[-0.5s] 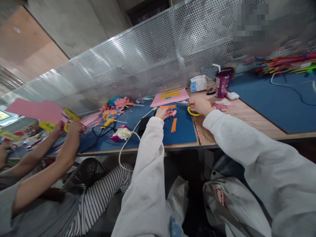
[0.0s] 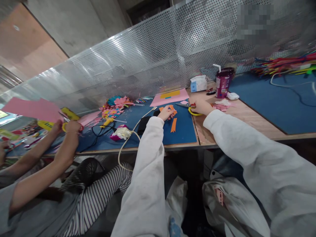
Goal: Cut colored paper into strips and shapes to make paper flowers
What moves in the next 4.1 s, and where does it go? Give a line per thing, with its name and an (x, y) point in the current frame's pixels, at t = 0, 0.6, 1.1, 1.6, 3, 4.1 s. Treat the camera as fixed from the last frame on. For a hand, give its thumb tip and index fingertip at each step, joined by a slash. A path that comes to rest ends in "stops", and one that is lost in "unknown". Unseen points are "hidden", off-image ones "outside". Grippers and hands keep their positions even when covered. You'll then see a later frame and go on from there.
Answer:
orange paper strip with notched end: (172, 110) (175, 126) (174, 126) (174, 126) (172, 129) (180, 134)
left hand: (175, 110)/(175, 108) (178, 119)/(175, 112) (151, 102)/(153, 101) (164, 114)/(163, 109) (162, 113)/(164, 112) (162, 108)/(164, 109)
right hand: (191, 109)/(195, 108) (191, 109)/(195, 108) (191, 109)/(195, 107) (189, 107)/(188, 104) (172, 126)/(168, 124) (181, 96)/(179, 96)

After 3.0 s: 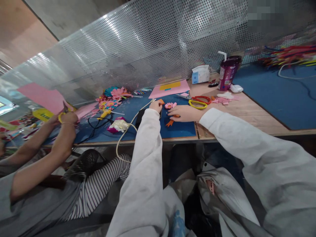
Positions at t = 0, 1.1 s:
orange paper strip with notched end: (171, 122) (179, 127)
small orange paper piece: (161, 102) (159, 96)
right hand: (171, 119)/(167, 117) (181, 88)/(180, 87)

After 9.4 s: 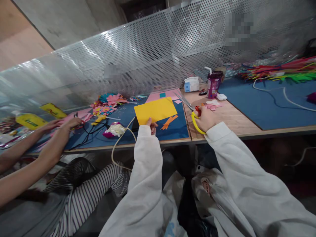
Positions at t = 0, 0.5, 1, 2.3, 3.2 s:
scissors with yellow and red handles: (194, 112) (194, 111) (188, 113) (192, 119) (190, 122)
yellow paper sheet: (155, 111) (151, 109) (152, 105) hidden (157, 107)
right hand: (193, 115)/(196, 111) (191, 115)/(195, 117) (184, 120)/(192, 122) (187, 124)/(195, 134) (187, 126)/(187, 131)

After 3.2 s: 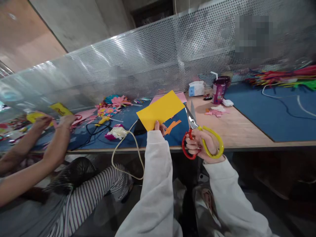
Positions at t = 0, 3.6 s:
scissors with yellow and red handles: (194, 128) (192, 108)
left hand: (157, 117)/(164, 129) (150, 117)/(159, 128)
right hand: (190, 133)/(190, 138) (185, 115)/(192, 114)

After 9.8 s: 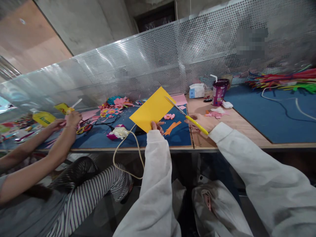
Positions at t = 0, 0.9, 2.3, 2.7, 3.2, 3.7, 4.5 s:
right hand: (183, 123)/(188, 124) (181, 121)/(189, 124) (184, 122)/(187, 125) (181, 118)/(187, 123) (181, 118)/(187, 123) (182, 117)/(187, 124) (181, 121)/(187, 122)

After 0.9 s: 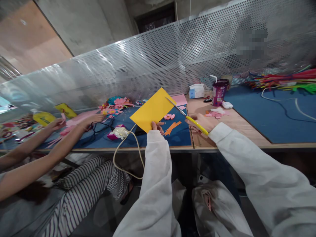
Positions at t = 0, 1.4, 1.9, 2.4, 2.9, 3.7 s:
yellow paper sheet: (153, 111) (157, 110) (158, 109) (158, 110) (159, 110) hidden

